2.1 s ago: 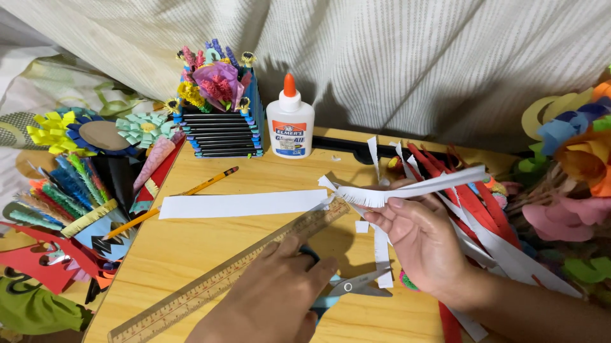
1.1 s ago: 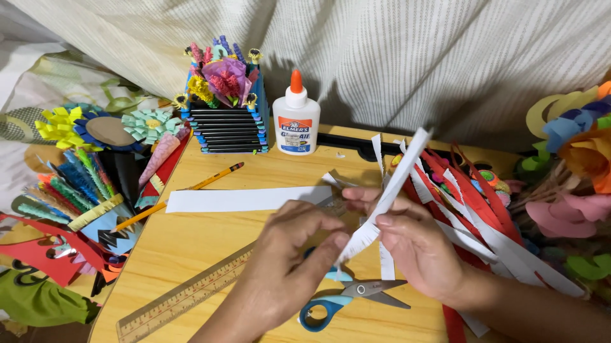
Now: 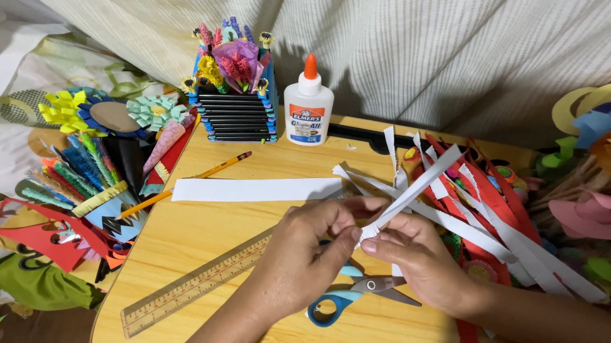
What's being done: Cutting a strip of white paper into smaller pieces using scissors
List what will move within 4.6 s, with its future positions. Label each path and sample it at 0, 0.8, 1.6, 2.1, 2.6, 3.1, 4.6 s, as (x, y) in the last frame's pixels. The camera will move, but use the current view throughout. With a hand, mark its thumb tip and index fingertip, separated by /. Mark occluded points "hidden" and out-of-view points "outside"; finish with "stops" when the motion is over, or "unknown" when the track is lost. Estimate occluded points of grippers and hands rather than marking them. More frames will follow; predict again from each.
folded white paper strip with fringe: (401, 202) (402, 211) (423, 220) (430, 227) (430, 225) (427, 222) (404, 205)
left hand: (356, 229)/(345, 243) (354, 231)/(349, 244) (352, 230)/(344, 242) (356, 235)/(349, 248) (355, 232)/(351, 244) (358, 232)/(347, 244) (364, 264)/(355, 261)
right hand: (364, 244)/(351, 232) (374, 238)/(354, 216) (365, 245)/(351, 233) (361, 251)/(357, 245) (376, 240)/(357, 240) (368, 253)/(356, 240) (389, 205)/(386, 200)

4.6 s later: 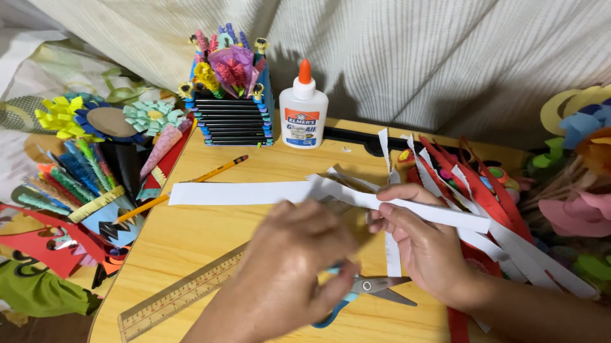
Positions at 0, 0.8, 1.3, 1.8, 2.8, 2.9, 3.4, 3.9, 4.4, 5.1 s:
blue-handled scissors: (361, 287) (359, 287) (387, 248) (375, 231) (374, 242) stops
folded white paper strip with fringe: (399, 207) (424, 190) (462, 175) (461, 182) (434, 214) stops
left hand: (360, 264)/(351, 261) (322, 306)/(322, 291) (364, 292)/(371, 249) (370, 283)/(380, 255) (370, 281)/(366, 255) (368, 282)/(369, 247) (369, 282)/(365, 257) (368, 281)/(368, 255) (374, 286)/(374, 262) (374, 285)/(375, 257)
right hand: (385, 207)/(382, 202) (403, 193)/(408, 187) (430, 167)/(435, 156) (431, 176)/(435, 165) (400, 219)/(410, 202) stops

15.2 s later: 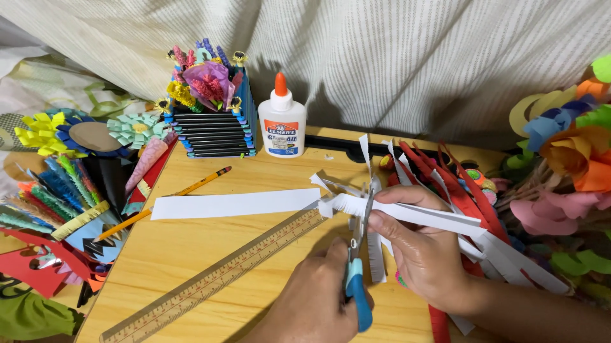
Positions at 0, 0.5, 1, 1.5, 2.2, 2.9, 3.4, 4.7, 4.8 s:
folded white paper strip with fringe: (392, 211) (389, 212) (390, 213) (387, 210) (386, 213) (385, 209) (383, 209) stops

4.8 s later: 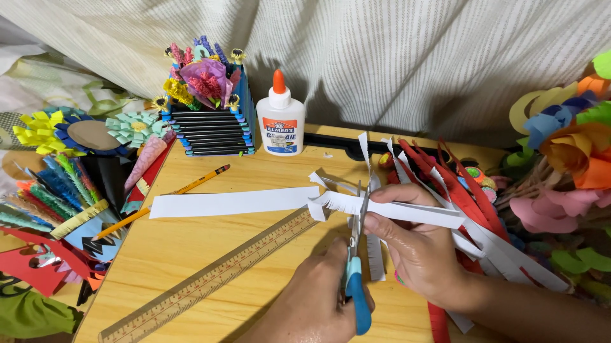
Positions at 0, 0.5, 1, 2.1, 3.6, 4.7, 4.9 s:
folded white paper strip with fringe: (379, 209) (377, 206) (376, 205) (372, 208) (370, 204) (366, 206) (366, 207)
left hand: (357, 292)/(364, 262) (356, 291)/(362, 278) (352, 290)/(357, 277) (358, 289)/(360, 266) (353, 291)/(357, 261) (354, 292)/(363, 257) (353, 291)/(358, 264)

